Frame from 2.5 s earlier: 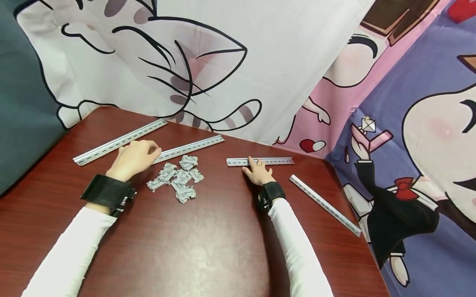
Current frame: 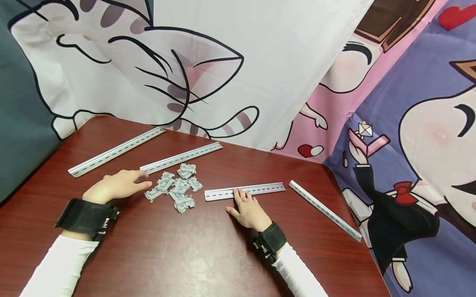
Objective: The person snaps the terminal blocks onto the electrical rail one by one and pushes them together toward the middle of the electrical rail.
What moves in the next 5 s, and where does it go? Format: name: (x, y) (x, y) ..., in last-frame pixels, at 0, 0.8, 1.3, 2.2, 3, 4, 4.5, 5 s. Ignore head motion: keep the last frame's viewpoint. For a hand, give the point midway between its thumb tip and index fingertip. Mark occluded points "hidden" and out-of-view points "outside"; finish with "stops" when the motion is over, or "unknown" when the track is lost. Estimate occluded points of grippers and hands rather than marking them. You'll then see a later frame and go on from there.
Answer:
short silver DIN rail: (245, 191) (247, 200) (249, 209) (249, 218) stops
gray terminal block: (187, 202) (187, 202) (187, 202) (187, 202) (184, 202) (206, 199) (216, 212) (214, 213)
left hand: (143, 179) (142, 182) (140, 190) (141, 201) unknown
right hand: (225, 198) (223, 208) (225, 217) (211, 210) (183, 208) (202, 196) (212, 206) (211, 211)

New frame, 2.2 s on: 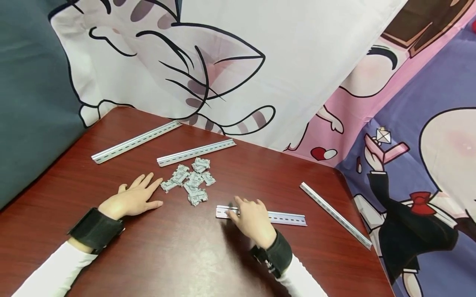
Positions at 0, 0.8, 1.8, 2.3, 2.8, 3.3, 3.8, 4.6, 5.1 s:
gray terminal block: (200, 196) (198, 195) (219, 194) (228, 207) (226, 209) stops
right hand: (224, 205) (197, 202) (215, 191) (225, 202) (224, 206) (223, 206) stops

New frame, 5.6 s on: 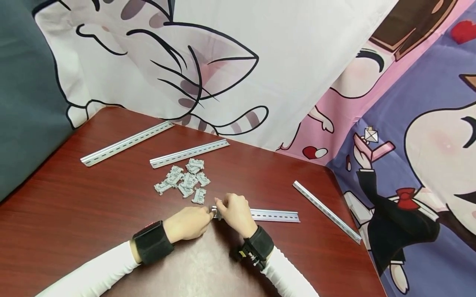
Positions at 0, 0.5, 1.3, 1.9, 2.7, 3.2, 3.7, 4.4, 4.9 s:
gray terminal block: (199, 196) (199, 196) (198, 196) (222, 186) (233, 209) (231, 211) stops
left hand: (202, 222) (198, 224) (190, 232) (197, 219) (207, 215) stops
right hand: (214, 205) (203, 195) (193, 197) (217, 188) (230, 208) (227, 216) (226, 213) (225, 208) (217, 176)

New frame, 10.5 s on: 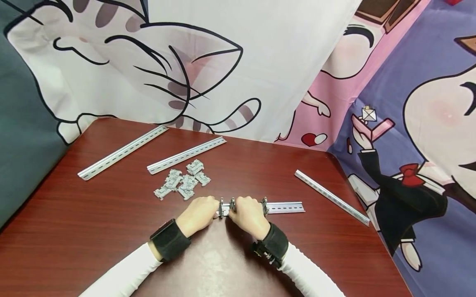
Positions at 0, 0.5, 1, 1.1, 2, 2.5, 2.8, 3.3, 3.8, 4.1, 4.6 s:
gray terminal block: (221, 209) (221, 209) (221, 209) (221, 209) (221, 209) (221, 209) (221, 207) (234, 206) (250, 206) (256, 205) (259, 204)
gray terminal block: (232, 205) (236, 206) (253, 206) (255, 205) (263, 204) stops
right hand: (231, 213) (234, 214) (250, 212) (253, 212) (261, 212) (232, 208) (218, 213) (232, 212) (248, 211) (254, 211) (259, 210)

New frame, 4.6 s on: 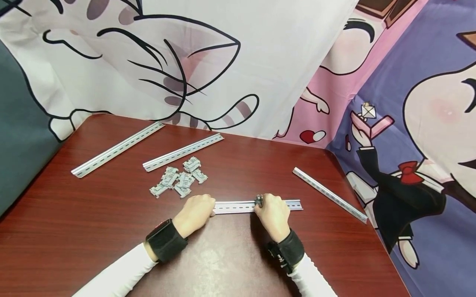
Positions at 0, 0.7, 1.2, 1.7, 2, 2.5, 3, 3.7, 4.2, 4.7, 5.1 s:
short silver DIN rail: (257, 206) (256, 206) (256, 200) (256, 193) (255, 189) (253, 179) (253, 171) (251, 166) (254, 162) (260, 158) (263, 154)
gray terminal block: (257, 202) (257, 202) (258, 195) (257, 190) (257, 185) (255, 175) (254, 167) (253, 161) (255, 158) (261, 153) (263, 149)
gray terminal block: (260, 201) (261, 201) (260, 194) (260, 189) (259, 184) (257, 173) (256, 166) (255, 160) (258, 156) (264, 152) (265, 148)
gray terminal block: (262, 200) (264, 201) (263, 193) (262, 188) (261, 183) (259, 172) (258, 165) (257, 160) (260, 155) (266, 151) (267, 147)
left hand: (206, 213) (179, 205) (128, 213) (107, 225) (100, 236) (99, 245) stops
right hand: (256, 209) (257, 208) (257, 202) (257, 195) (255, 190) (252, 181) (252, 173) (251, 167) (254, 162) (258, 157) (260, 153)

